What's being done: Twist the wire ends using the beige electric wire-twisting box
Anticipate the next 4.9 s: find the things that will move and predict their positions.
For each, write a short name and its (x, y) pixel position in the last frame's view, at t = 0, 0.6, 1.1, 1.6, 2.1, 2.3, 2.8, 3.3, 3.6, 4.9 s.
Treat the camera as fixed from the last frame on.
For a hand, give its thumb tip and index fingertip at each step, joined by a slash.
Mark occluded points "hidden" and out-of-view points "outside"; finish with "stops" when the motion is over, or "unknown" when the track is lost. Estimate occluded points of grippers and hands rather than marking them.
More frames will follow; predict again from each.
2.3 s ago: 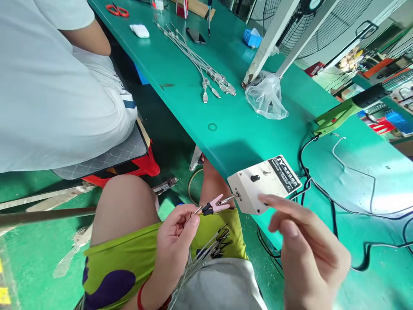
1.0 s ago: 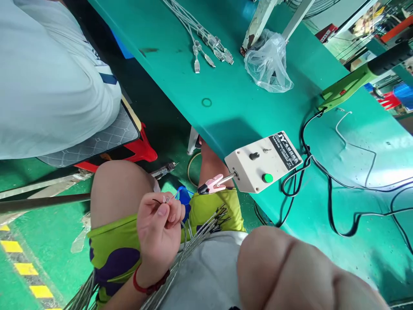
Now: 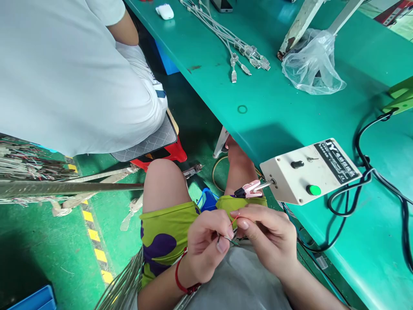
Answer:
grey cable with stripped wire ends: (227, 239) (239, 244) (234, 241) (228, 226) (223, 215) (216, 205) (216, 199) (220, 199) (222, 199) (216, 202)
left hand: (218, 238)/(228, 238) (242, 248)/(244, 247) (238, 241)/(238, 244) (232, 227)/(232, 228) (225, 213)/(225, 215) (218, 203)/(219, 205) (220, 197)/(220, 198) (225, 197)/(225, 201) (227, 197)/(226, 201) (219, 204)/(219, 203)
right hand: (238, 218)/(228, 218) (237, 218)/(233, 225) (234, 223)/(233, 224) (232, 222)/(234, 221) (240, 211)/(234, 221) (249, 199)/(238, 204) (261, 190)/(244, 183) stops

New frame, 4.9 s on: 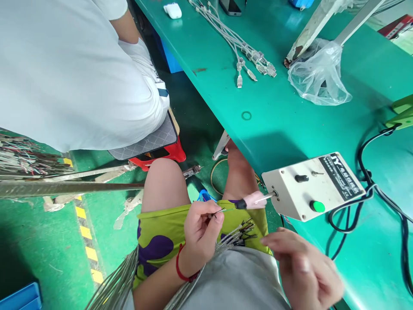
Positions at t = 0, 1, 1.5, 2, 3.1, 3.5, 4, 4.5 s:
grey cable with stripped wire ends: (216, 213) (222, 210) (222, 213) (212, 224) (242, 254) (234, 240) (229, 234) (217, 215)
left hand: (219, 215)/(219, 214) (228, 210)/(227, 208) (228, 214)/(230, 212) (219, 224)/(220, 223) (242, 255)/(246, 258) (234, 240)/(236, 240) (229, 237)/(230, 231) (221, 212)/(221, 214)

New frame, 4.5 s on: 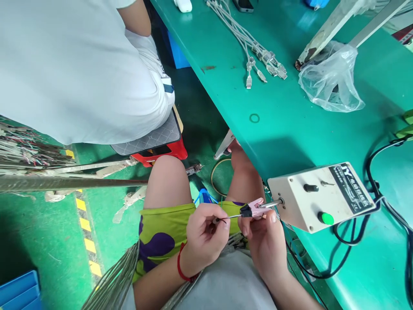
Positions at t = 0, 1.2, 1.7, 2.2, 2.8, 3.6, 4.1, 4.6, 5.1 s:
grey cable with stripped wire ends: (221, 220) (227, 216) (225, 220) (220, 221) (221, 217) (229, 216) (227, 216) (223, 227) (242, 250)
left hand: (225, 217)/(225, 219) (233, 215)/(232, 216) (229, 220)/(231, 219) (222, 220)/(224, 223) (224, 216)/(225, 217) (232, 216)/(233, 217) (230, 216)/(232, 217) (221, 229)/(224, 226) (242, 257)/(249, 257)
right hand: (269, 210)/(248, 230) (267, 212)/(244, 202) unknown

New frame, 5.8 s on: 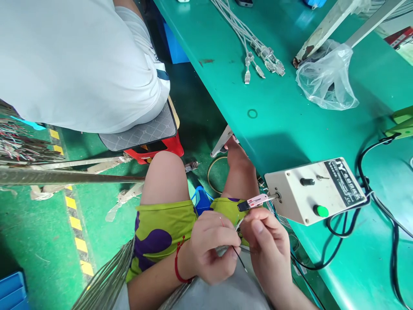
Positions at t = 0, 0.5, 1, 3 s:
grey cable with stripped wire ends: (236, 241) (219, 217) (222, 209) (207, 231)
left hand: (234, 245)/(238, 252) (222, 215)/(229, 217) (229, 207)/(231, 208) (213, 229)/(214, 227)
right hand: (253, 219)/(247, 226) (265, 201)/(247, 194) (263, 202)/(252, 197) (268, 256)/(261, 248)

